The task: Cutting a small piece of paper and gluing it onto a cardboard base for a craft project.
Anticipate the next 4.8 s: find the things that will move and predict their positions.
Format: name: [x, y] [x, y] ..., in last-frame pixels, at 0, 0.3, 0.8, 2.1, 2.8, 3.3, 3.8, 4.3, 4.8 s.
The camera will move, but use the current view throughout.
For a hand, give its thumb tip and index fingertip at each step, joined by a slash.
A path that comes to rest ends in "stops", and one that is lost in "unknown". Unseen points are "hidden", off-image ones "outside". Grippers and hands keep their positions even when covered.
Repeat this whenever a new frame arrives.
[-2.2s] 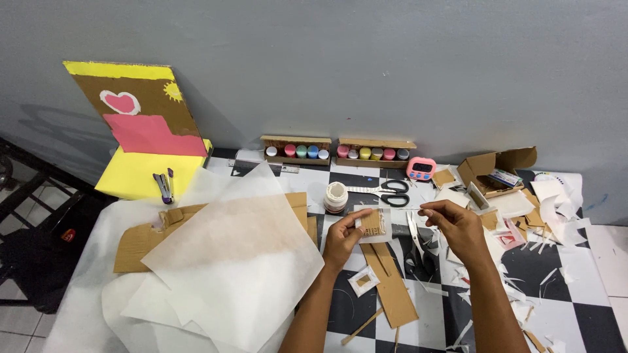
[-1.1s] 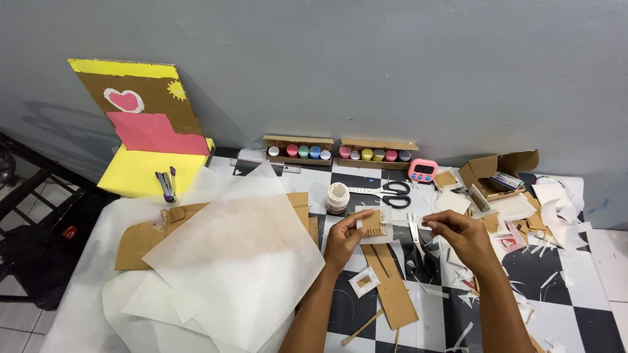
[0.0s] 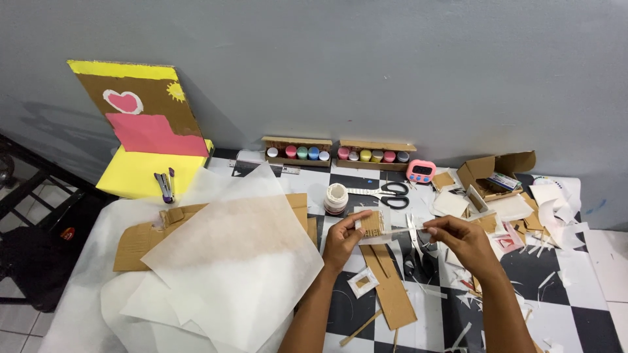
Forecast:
thin cardboard glue applicator strip: [406, 229] [402, 227] [406, 229] [408, 219] [407, 224] [407, 230] [404, 217] [404, 228] [404, 225]

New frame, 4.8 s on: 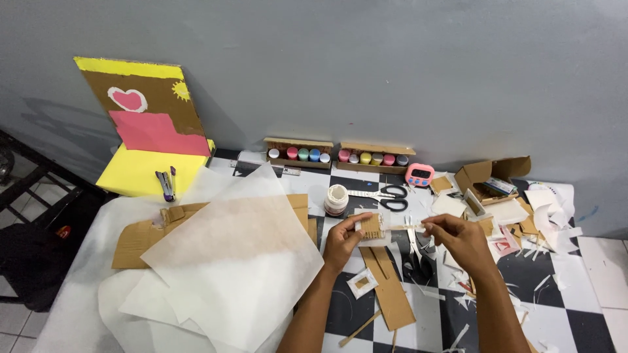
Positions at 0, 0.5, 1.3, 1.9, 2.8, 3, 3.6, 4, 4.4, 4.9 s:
thin cardboard glue applicator strip: [404, 227] [404, 221] [402, 214] [405, 215] [409, 221] [406, 229] [366, 190] [341, 191] stops
right hand: [426, 228]/[422, 224] [428, 224]/[423, 219] [427, 217]/[423, 211] [432, 217]/[427, 212] [431, 220]/[427, 216] [429, 226]/[425, 221] [385, 188]/[382, 182] [349, 190]/[345, 191] [397, 210]/[389, 209] [388, 229]/[383, 224]

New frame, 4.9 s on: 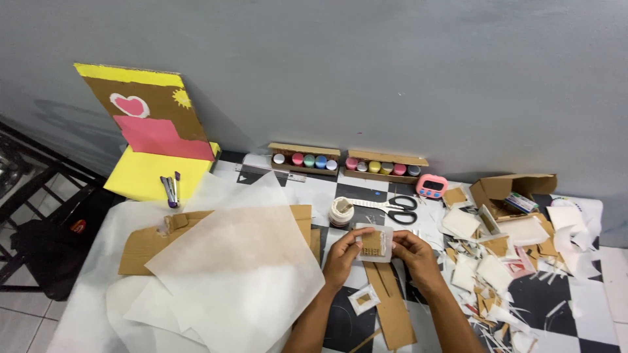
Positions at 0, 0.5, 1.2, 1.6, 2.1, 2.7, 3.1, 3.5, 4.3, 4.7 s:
left hand: [361, 248]/[372, 231] [362, 248]/[380, 238] [363, 248]/[382, 238] [363, 249]/[381, 242] [364, 250]/[376, 232] [365, 250]/[371, 228] stops

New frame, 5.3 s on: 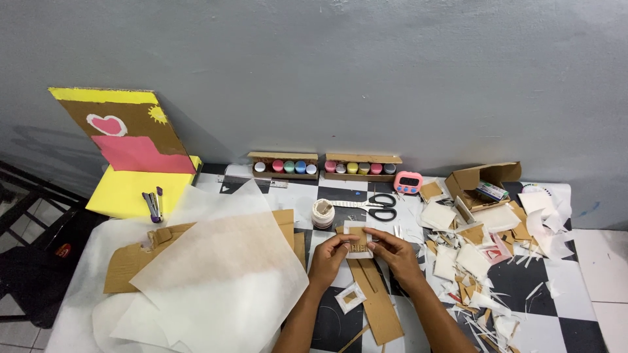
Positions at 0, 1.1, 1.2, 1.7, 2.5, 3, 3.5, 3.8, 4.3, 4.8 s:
small cardboard square with white paper backing: [358, 240] [354, 245] [354, 244] [355, 250] [355, 252] [355, 253] [357, 247] [357, 249] [358, 251] [359, 245]
left hand: [348, 246]/[360, 237] [358, 249]/[369, 241] [358, 248]/[369, 240] [361, 248]/[364, 257] [360, 246]/[363, 257] [362, 247]/[362, 258] [363, 249]/[364, 258] [364, 246]/[367, 255] [357, 243]/[366, 243] [352, 243]/[362, 231]
right hand: [369, 247]/[367, 229] [368, 248]/[374, 241] [368, 249]/[374, 243] [367, 249]/[364, 239] [362, 256]/[361, 248] [363, 253]/[362, 247] [367, 246]/[366, 239] [367, 249]/[364, 239] [371, 246]/[367, 235] [373, 243]/[371, 234]

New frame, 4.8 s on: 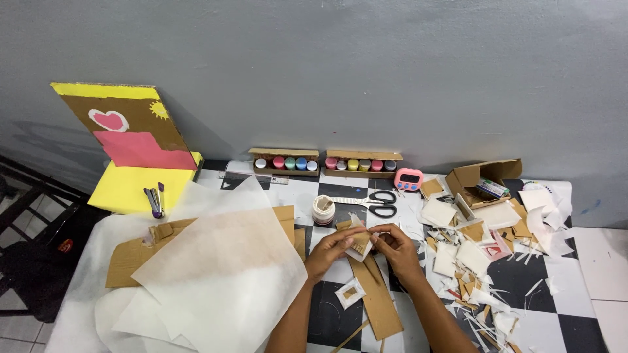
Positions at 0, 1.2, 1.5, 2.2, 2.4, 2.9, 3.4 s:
left hand: [352, 239]/[362, 228] [349, 237]/[359, 231] [348, 237]/[359, 227] [350, 241]/[361, 236] [355, 250]/[367, 245] [353, 243]/[366, 241] [353, 241]/[365, 236]

